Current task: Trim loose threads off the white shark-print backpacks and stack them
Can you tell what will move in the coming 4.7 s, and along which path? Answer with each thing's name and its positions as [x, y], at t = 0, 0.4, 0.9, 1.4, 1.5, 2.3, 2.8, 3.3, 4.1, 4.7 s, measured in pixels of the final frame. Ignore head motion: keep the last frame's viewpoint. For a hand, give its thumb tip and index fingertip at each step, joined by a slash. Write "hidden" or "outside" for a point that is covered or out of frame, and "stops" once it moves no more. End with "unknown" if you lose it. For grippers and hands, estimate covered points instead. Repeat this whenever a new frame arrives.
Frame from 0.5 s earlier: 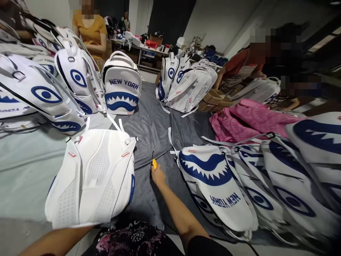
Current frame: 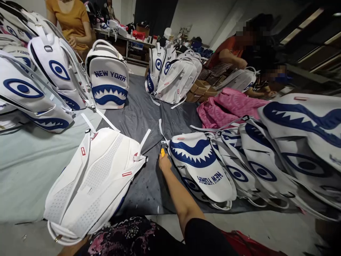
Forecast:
yellow air blow gun: [163, 152] [169, 149] [168, 145] [156, 150] [154, 150] [157, 148] [132, 165] [117, 157] [166, 157] [166, 177]
white shark-print backpack: hidden hidden [108, 169] [110, 169] [110, 168] [109, 168] [110, 169] [111, 171] [115, 167] [118, 164]
right hand: [161, 154]/[164, 156] [167, 152]/[170, 154] [166, 148]/[169, 150] [155, 152]/[158, 153] [154, 152]/[156, 152] [157, 149]/[159, 150] [133, 163]/[135, 167] [115, 171]/[123, 172] [164, 159]/[171, 165] [165, 183]/[166, 182]

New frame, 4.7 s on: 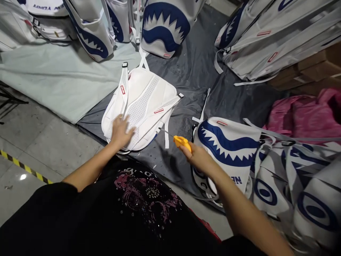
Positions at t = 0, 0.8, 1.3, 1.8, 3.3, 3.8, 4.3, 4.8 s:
yellow air blow gun: [182, 143] [150, 154] [148, 154] [147, 153] [153, 175] [153, 164] [164, 160] [137, 129]
white shark-print backpack: [141, 109] [141, 110] [140, 107] [137, 105] [166, 101] [146, 119] [151, 123] [151, 114]
left hand: [134, 128]/[130, 119] [118, 113]/[118, 119] [115, 107]/[123, 116] [111, 106]/[117, 114] [144, 119]/[147, 107] [123, 150]/[131, 139] [151, 128]/[152, 130] [155, 113]/[157, 115]
right hand: [178, 147]/[179, 148] [146, 156]/[150, 159] [144, 155]/[148, 157] [143, 155]/[145, 155] [149, 180]/[151, 173] [151, 169]/[149, 165] [162, 162]/[162, 161] [132, 133]/[134, 137]

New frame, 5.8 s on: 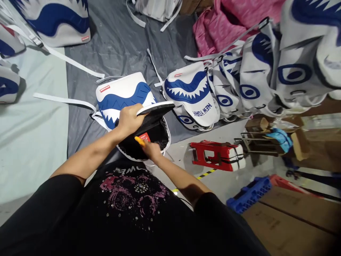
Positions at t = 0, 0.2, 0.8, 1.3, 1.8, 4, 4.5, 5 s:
yellow air blow gun: [140, 141] [150, 134] [170, 142] [185, 144] [173, 147] hidden hidden [166, 106]
white shark-print backpack: [133, 114] [132, 109] [132, 107] [132, 111] [134, 111] [205, 72] stops
white shark-print backpack: [53, 20] [53, 20] [53, 20] [53, 20] [53, 20] outside outside [89, 81]
left hand: [145, 111]/[143, 115] [145, 112]/[143, 116] [145, 111]/[141, 116] [148, 114]/[144, 118] [151, 134]/[151, 136] outside [86, 44]/[89, 46] unknown
right hand: [143, 146]/[145, 143] [145, 138]/[148, 136] [167, 146]/[171, 146] [185, 143]/[180, 147] [174, 149]/[174, 153] unknown

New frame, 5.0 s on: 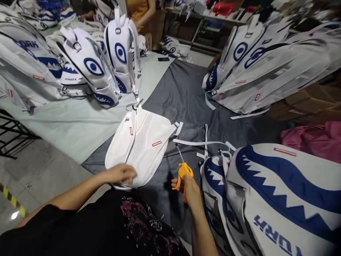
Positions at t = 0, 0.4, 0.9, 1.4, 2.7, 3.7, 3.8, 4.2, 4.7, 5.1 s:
yellow air blow gun: [184, 174] [172, 138] [147, 149] [130, 146] [166, 195] [134, 201] [138, 200] [139, 207] [125, 244] [125, 234]
white shark-print backpack: [143, 118] [128, 154] [118, 161] [117, 157] [124, 158] [124, 149] [124, 151] [125, 153] [127, 157] [127, 157]
right hand: [185, 172]/[179, 175] [170, 134]/[168, 139] [144, 147]/[151, 155] [126, 150]/[133, 156] [163, 200]/[165, 199] [131, 204]/[137, 206] [133, 202]/[139, 204] [135, 213]/[140, 215] [121, 247]/[126, 246] [121, 242]/[126, 242]

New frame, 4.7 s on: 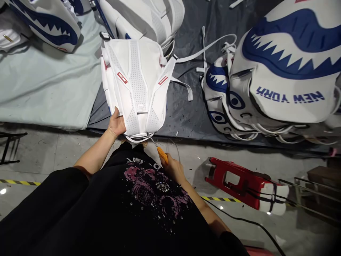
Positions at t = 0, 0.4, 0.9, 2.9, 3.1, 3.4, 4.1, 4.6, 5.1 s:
yellow air blow gun: [162, 155] [159, 151] [161, 151] hidden [159, 142] [202, 118] [171, 135] [187, 123] [204, 111]
white shark-print backpack: [135, 87] [135, 87] [135, 94] [177, 103] [174, 101] [174, 96] [184, 95] [183, 95] [187, 99]
left hand: [116, 104]/[132, 107] [117, 105]/[131, 108] [139, 134]/[148, 119] [180, 109]/[187, 110] [175, 95]/[181, 95] [185, 87]/[182, 91] [193, 86]/[190, 89] [188, 92]/[186, 95] [191, 94]/[187, 98]

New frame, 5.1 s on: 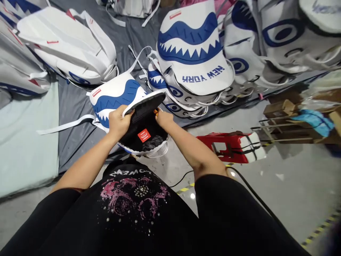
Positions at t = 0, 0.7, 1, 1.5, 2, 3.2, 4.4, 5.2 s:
yellow air blow gun: [156, 112] [159, 112] [160, 112] [154, 114] [149, 115] [146, 117] [148, 109] [151, 103]
white shark-print backpack: [129, 114] [132, 116] [130, 115] [134, 107] [131, 109] [141, 115] [134, 117] [131, 114]
left hand: [130, 109]/[130, 112] [133, 113]/[133, 115] [126, 109]/[126, 112] [137, 106]/[134, 111] [127, 102]/[124, 108] [124, 103]/[117, 106] [123, 123]/[110, 114] [130, 125]/[112, 114]
right hand: [158, 118]/[161, 117] [155, 112]/[155, 110] [158, 115]/[162, 113] [138, 118]/[138, 119] [146, 120]/[148, 117] [148, 121]/[148, 119] [151, 112]/[155, 109] [154, 106]/[157, 103]

